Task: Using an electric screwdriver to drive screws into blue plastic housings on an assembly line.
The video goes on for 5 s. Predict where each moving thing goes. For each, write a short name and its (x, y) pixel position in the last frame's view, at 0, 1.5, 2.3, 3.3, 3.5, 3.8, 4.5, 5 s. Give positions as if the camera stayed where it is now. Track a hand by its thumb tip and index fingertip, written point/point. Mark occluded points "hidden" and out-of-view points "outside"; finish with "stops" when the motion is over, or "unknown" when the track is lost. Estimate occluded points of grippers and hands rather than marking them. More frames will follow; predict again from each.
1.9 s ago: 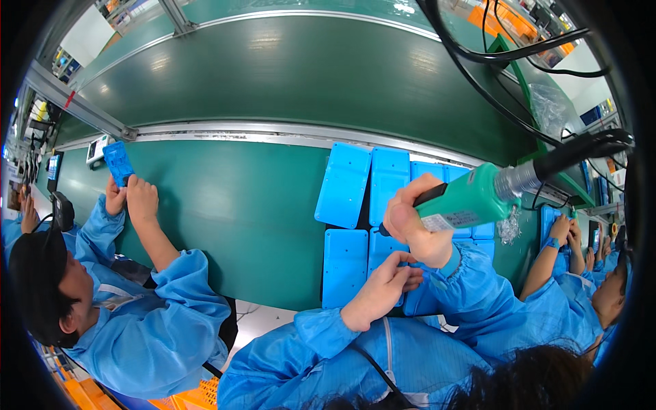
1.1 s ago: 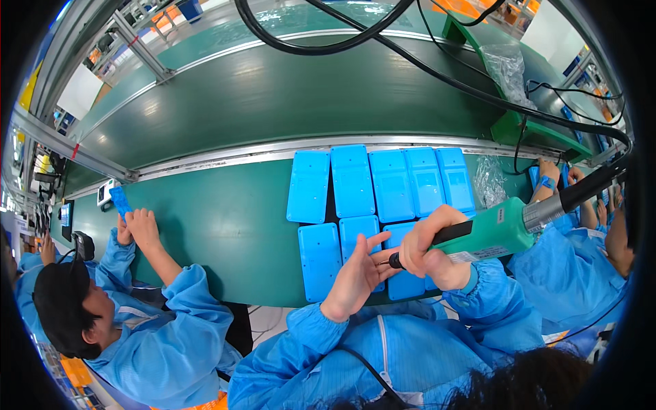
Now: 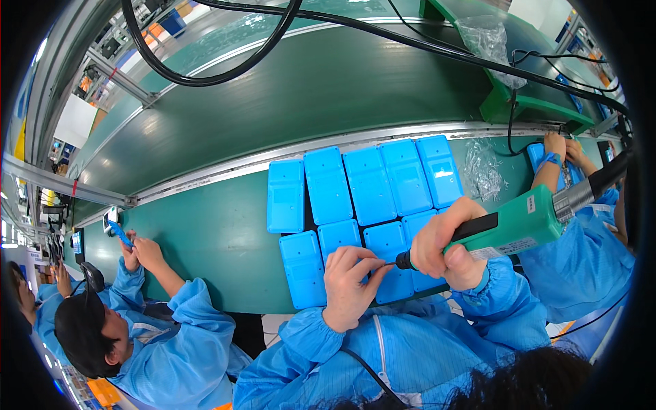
green electric screwdriver: (507, 228) (476, 201) (570, 160) (573, 186) (570, 185) (564, 178) (607, 216) (553, 209)
left hand: (384, 267)/(381, 263) (401, 293)/(412, 268) (459, 181)/(471, 169) (539, 165)/(547, 162) (543, 169)/(551, 166) (553, 178)/(559, 176) (456, 172)/(458, 174) (391, 252)/(392, 276)
right hand: (456, 256)/(444, 236) (407, 214)/(418, 201) (549, 182)/(558, 155) (565, 199)/(561, 180) (562, 196)/(560, 178) (555, 188)/(553, 177) (575, 202)/(572, 194) (532, 229)/(507, 212)

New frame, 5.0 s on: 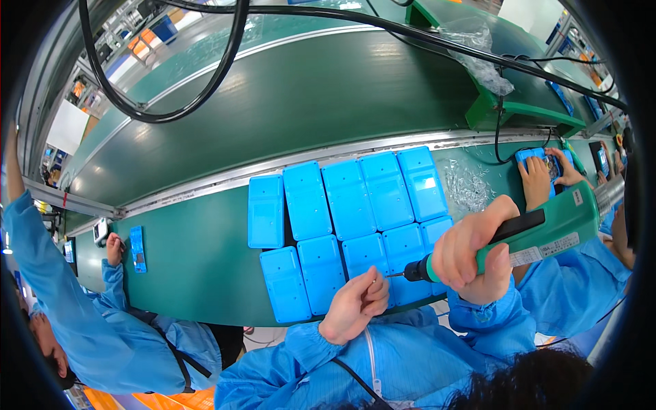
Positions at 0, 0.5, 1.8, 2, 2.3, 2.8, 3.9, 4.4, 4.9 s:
green electric screwdriver: (533, 232) (503, 228) (407, 221) (413, 220) (403, 225) (395, 226) (437, 229) (517, 219) (536, 243)
left hand: (370, 268)/(371, 292) (372, 267)/(381, 277) (378, 271)/(375, 293) (379, 272)/(377, 289) (381, 271)/(382, 288) (384, 268)/(388, 282) (387, 270)/(398, 277) (382, 265)/(388, 282) (387, 263)/(395, 273)
right hand: (507, 255)/(482, 234) (452, 259)/(447, 234) (336, 242)/(351, 224) (339, 243)/(354, 223) (329, 245)/(344, 225) (321, 252)/(331, 230) (369, 235)/(376, 216) (482, 234)/(463, 208) (497, 267)/(478, 239)

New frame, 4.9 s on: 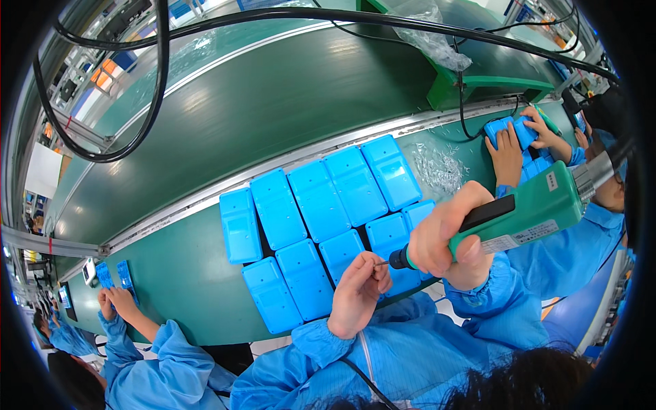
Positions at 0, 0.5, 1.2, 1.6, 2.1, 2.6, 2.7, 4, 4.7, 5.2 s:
green electric screwdriver: (515, 216) (523, 188) (487, 189) (474, 197) (536, 191) (520, 207) (521, 205) (436, 195) (426, 193) (538, 190)
left hand: (367, 258)/(377, 267) (384, 256)/(402, 256) (400, 242)/(411, 258) (386, 237)/(392, 258) (408, 264)/(407, 259) (400, 260)/(397, 254) (400, 261)/(398, 254) (407, 251)/(412, 267) (420, 266)/(422, 269) (412, 266)/(411, 257)
right hand: (474, 249)/(450, 222) (485, 205)/(468, 190) (422, 198)/(432, 188) (409, 208)/(422, 194) (489, 220)/(474, 198) (469, 241)/(458, 221) (469, 241)/(458, 222) (358, 225)/(372, 208) (363, 217)/(374, 199) (502, 210)/(481, 204)

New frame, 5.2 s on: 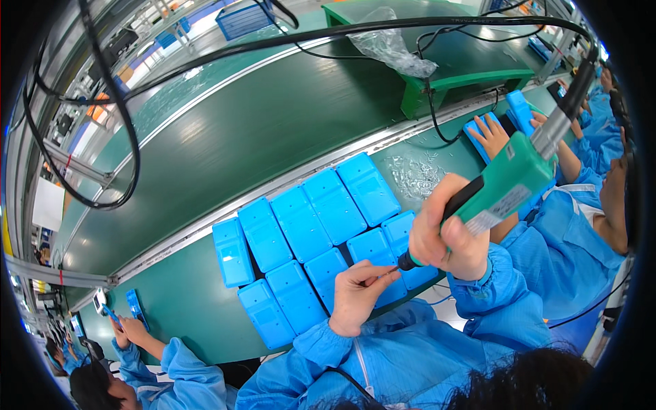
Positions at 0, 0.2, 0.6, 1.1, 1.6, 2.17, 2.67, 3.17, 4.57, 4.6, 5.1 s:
green electric screwdriver: (497, 192) (498, 201) (496, 189) (458, 174) (431, 182) (433, 177) (493, 160) (520, 178) (518, 168) (517, 169) (498, 165)
left hand: (397, 276)/(395, 268) (396, 275)/(395, 267) (394, 271)/(394, 254) (407, 263)/(414, 269) (422, 253)/(430, 256) (430, 249)/(433, 259) (431, 241)/(432, 248) (429, 240)/(428, 240) (394, 252)/(399, 263) (394, 252)/(399, 263) (401, 258)/(417, 256)
right hand: (454, 220)/(438, 214) (444, 238)/(434, 229) (442, 223)/(436, 214) (402, 194)/(407, 186) (379, 204)/(391, 195) (385, 197)/(397, 190) (435, 175)/(439, 168) (501, 166)/(493, 168) (483, 192)/(462, 188) (481, 192)/(461, 189) (441, 179)/(446, 174)

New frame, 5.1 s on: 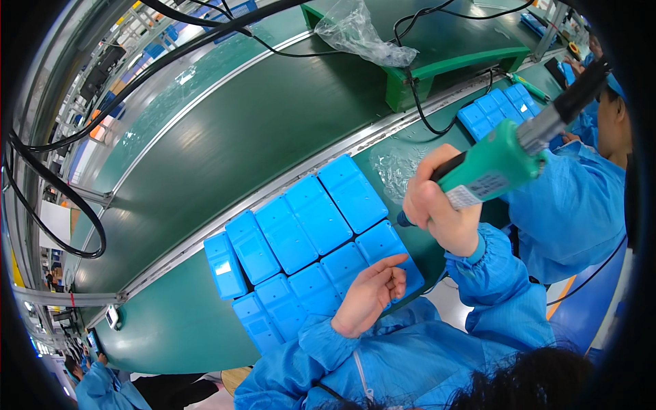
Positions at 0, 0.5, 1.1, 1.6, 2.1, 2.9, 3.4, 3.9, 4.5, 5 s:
green electric screwdriver: (484, 170) (462, 170) (446, 182) (434, 172) (510, 207) (486, 246) (501, 236) (498, 227) (484, 233) (477, 236)
left hand: (389, 265)/(407, 261) (393, 258)/(408, 259) (405, 257)/(415, 262) (395, 249)/(405, 266) (408, 272)/(412, 271) (404, 280)/(402, 274) (385, 277)/(391, 264) (400, 281)/(405, 288) (409, 271)/(412, 277) (409, 269)/(410, 276)
right hand: (413, 193)/(421, 184) (396, 191)/(406, 181) (383, 201)/(397, 193) (381, 198)/(393, 187) (439, 236)/(440, 220) (465, 264)/(451, 243) (468, 255)/(456, 234) (440, 241)/(443, 228) (418, 250)/(427, 234) (411, 255)/(423, 239)

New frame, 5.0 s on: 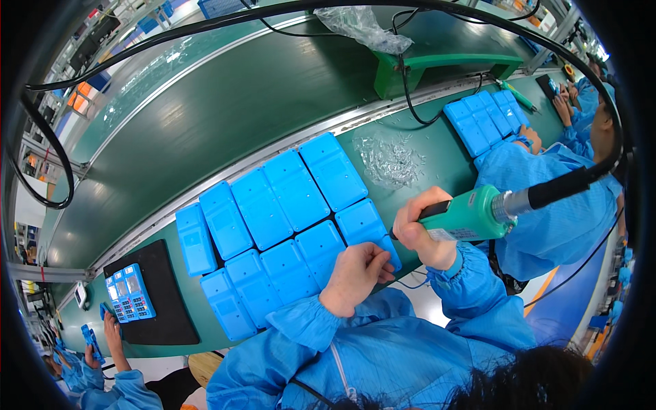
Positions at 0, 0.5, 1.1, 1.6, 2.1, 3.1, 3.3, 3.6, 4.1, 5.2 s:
green electric screwdriver: (463, 216) (521, 219) (503, 234) (461, 217) (440, 220) (447, 214) (493, 249) (488, 270) (467, 273) (430, 244)
left hand: (388, 253)/(388, 261) (370, 262)/(377, 277) (360, 264)/(367, 277) (376, 290)/(389, 285) (377, 294)/(388, 287) (379, 288)/(377, 280) (360, 291)/(353, 302) (341, 281)/(348, 293) (340, 277)/(349, 291) (344, 299)/(342, 277)
right hand: (395, 231)/(408, 217) (476, 255)/(451, 224) (444, 268)/(430, 238) (394, 237)/(395, 222) (369, 244)/(378, 224) (395, 236)/(391, 221) (453, 275)/(429, 243) (434, 307)/(411, 272) (397, 309)/(391, 272) (358, 263)/(369, 242)

